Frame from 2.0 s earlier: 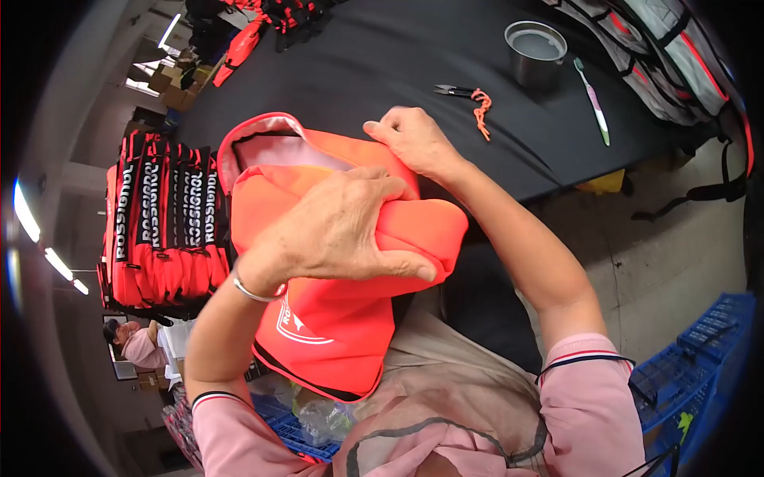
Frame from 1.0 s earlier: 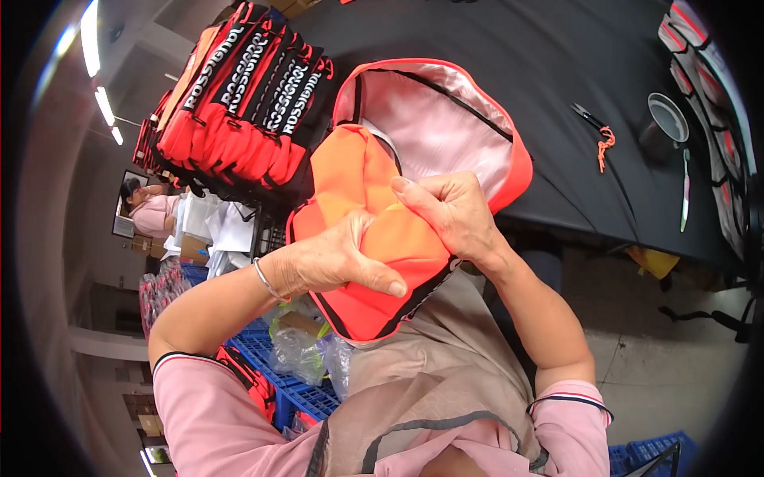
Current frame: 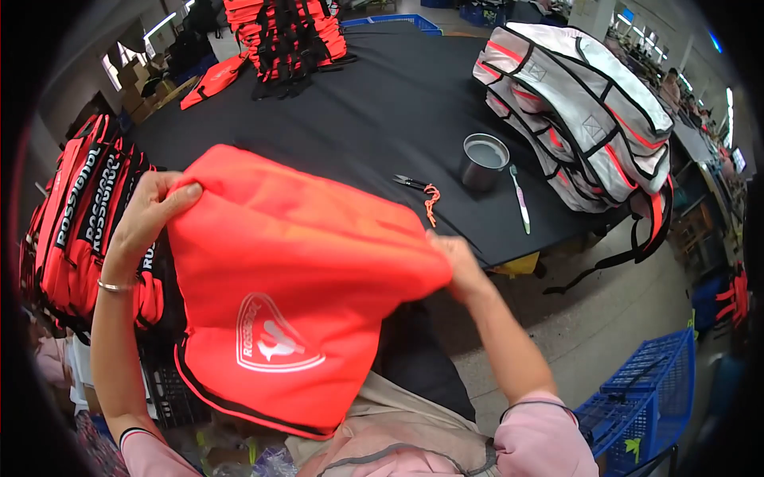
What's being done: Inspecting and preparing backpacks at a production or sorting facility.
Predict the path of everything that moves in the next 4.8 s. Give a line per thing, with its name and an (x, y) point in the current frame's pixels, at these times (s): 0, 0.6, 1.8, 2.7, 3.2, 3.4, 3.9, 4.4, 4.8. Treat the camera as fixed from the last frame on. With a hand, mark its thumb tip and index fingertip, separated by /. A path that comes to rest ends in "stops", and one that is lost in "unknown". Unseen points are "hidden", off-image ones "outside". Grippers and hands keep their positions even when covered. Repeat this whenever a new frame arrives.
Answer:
neon orange-red backpack: (298, 280) (280, 336) (320, 342) (329, 287) (312, 294) (281, 306) (277, 324) (221, 322) (207, 317)
left hand: (198, 189)/(196, 207) (243, 288)/(250, 254) (329, 348)/(333, 294) (218, 315)/(216, 305) (246, 375)/(201, 368) (351, 398)/(341, 365) (334, 433)/(321, 404) (204, 288)/(197, 269) (219, 307)/(194, 296)
right hand: (429, 236)/(419, 260) (303, 253)/(332, 228) (268, 238)/(304, 238) (364, 182)/(377, 145) (277, 246)/(273, 207) (265, 249)/(263, 229) (359, 429)/(351, 391) (282, 286)/(272, 281) (260, 214)/(262, 234)

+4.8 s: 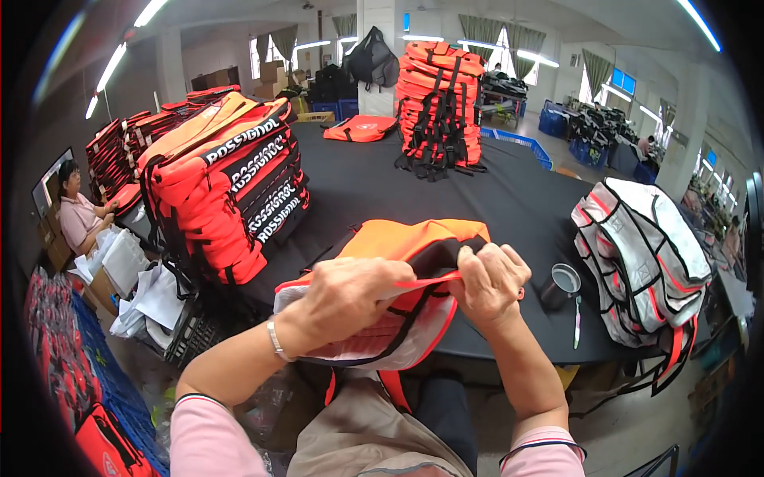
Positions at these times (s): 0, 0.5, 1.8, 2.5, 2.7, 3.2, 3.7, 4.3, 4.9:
neon orange-red backpack: (394, 292) (381, 279) (366, 306) (381, 311) (387, 304) (386, 315) (393, 297) (401, 287) (383, 347)
left hand: (404, 291)/(404, 274) (335, 224)/(339, 208) (336, 326)/(344, 316) (358, 261)/(353, 270) (351, 261)/(345, 264) (389, 277)/(383, 283) (329, 238)/(336, 218) (200, 188)/(218, 197) (315, 321)/(317, 310)
right hand: (470, 251)/(466, 262) (473, 243)/(493, 182) (390, 329)/(386, 322) (422, 258)/(418, 249) (437, 254)/(432, 251) (435, 255)/(428, 227) (494, 276)/(491, 254) (558, 143)/(538, 142) (453, 304)/(457, 297)

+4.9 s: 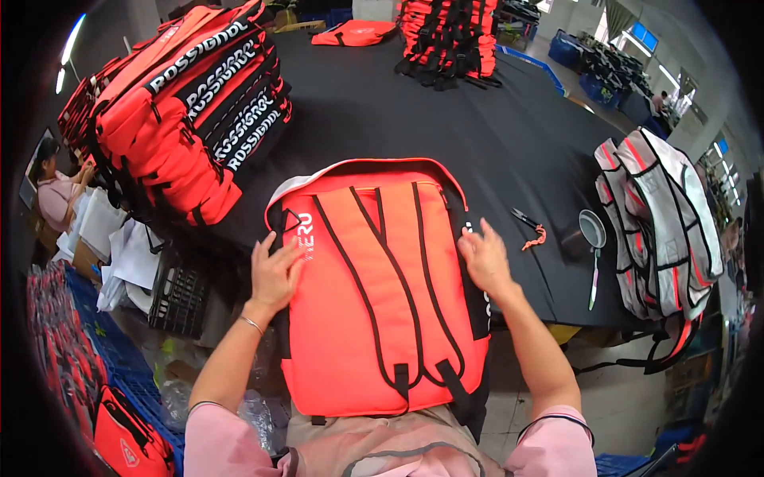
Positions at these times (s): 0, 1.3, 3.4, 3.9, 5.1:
neon orange-red backpack: (380, 292) (363, 316) (387, 290) (370, 299) (377, 327)
left hand: (300, 263)/(301, 249) (409, 432)/(390, 418) (316, 171)/(299, 133) (323, 198)/(319, 173) (347, 306)/(366, 288)
right hand: (463, 241)/(467, 231) (433, 422)/(420, 413) (542, 195)/(536, 199) (356, 190)/(341, 159) (379, 251)/(389, 257)

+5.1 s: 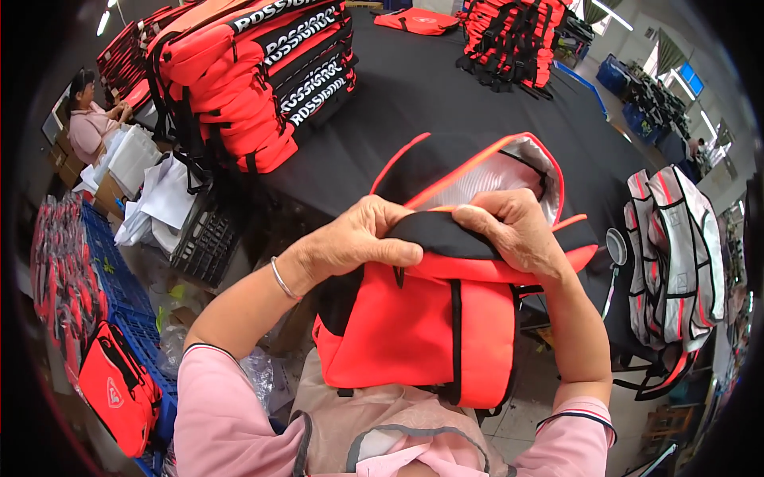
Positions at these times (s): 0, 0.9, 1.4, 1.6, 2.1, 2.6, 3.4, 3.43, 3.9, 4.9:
neon orange-red backpack: (442, 280) (450, 241) (440, 264) (442, 265) (441, 261) (437, 272) (434, 283) (434, 284) (433, 284) (431, 292)
left hand: (425, 253)/(439, 241) (370, 106)/(376, 127) (400, 180)/(399, 158) (399, 195)/(397, 164) (441, 104)/(427, 105) (440, 173)/(443, 158) (479, 256)/(484, 234) (479, 257)/(484, 235) (497, 250)/(496, 228) (414, 203)/(405, 204)
right hand: (456, 211)/(458, 220) (559, 196)/(563, 184) (510, 208)/(519, 183) (505, 245)/(513, 210) (509, 128)/(518, 133) (520, 180)/(520, 177) (508, 220)/(528, 202) (509, 223)/(527, 205) (512, 232)/(530, 212) unknown

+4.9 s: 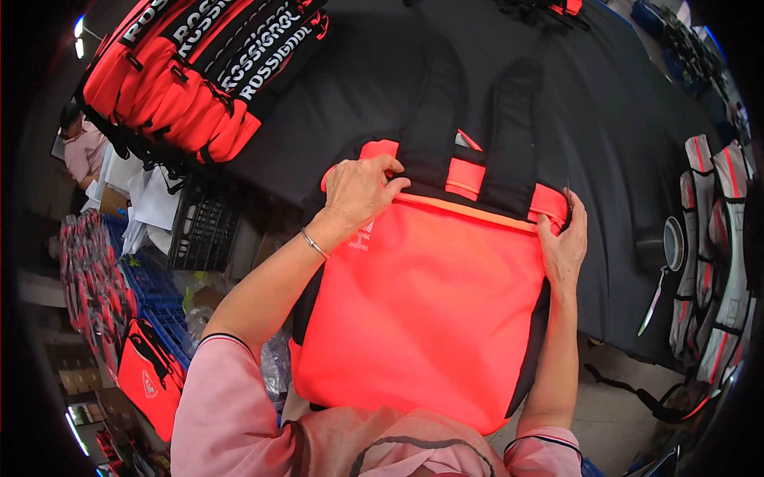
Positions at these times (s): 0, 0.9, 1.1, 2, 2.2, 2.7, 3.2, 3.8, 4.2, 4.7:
neon orange-red backpack: (427, 292) (431, 289) (431, 288) (422, 284) (420, 282) (410, 287) (412, 286) (431, 274) (400, 313) (418, 308)
black thread snips with orange cord: hidden (431, 175) (421, 176) (412, 183) (450, 170) (516, 165) (541, 116) (546, 162) (548, 208) (542, 287)
left hand: (403, 175)/(392, 176) (397, 177)/(396, 175) (399, 179)/(395, 174) (393, 213)/(390, 198) (438, 270)/(428, 212) (354, 208)/(323, 174) (331, 220)/(307, 201) (437, 139)/(449, 135) (435, 127)/(441, 144) (465, 322)/(481, 282)

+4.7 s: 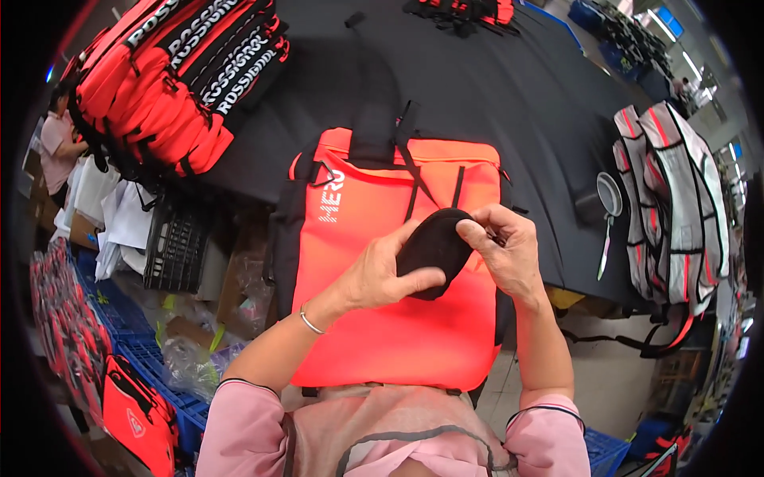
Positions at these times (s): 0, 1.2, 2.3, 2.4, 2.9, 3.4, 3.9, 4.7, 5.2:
black thread snips with orange cord: (493, 234) (455, 295) (432, 313) (427, 313) (439, 294) (427, 301) (434, 340) (428, 342) (420, 349)
left hand: (436, 265)/(442, 234) (426, 298)/(429, 280) (375, 387)/(383, 359) (348, 378)/(378, 369) (398, 349)/(392, 314) (397, 356)/(376, 347) (390, 325)/(394, 327) (384, 320)/(389, 327) (378, 313)/(383, 328)
right hand: (462, 222)/(465, 223) (448, 303)/(460, 292) (407, 320)/(413, 326) (406, 318)/(410, 319) (413, 296)/(415, 294) (409, 309)/(412, 308) (430, 347)/(441, 333) (427, 352)/(437, 339) (424, 358)/(432, 344)

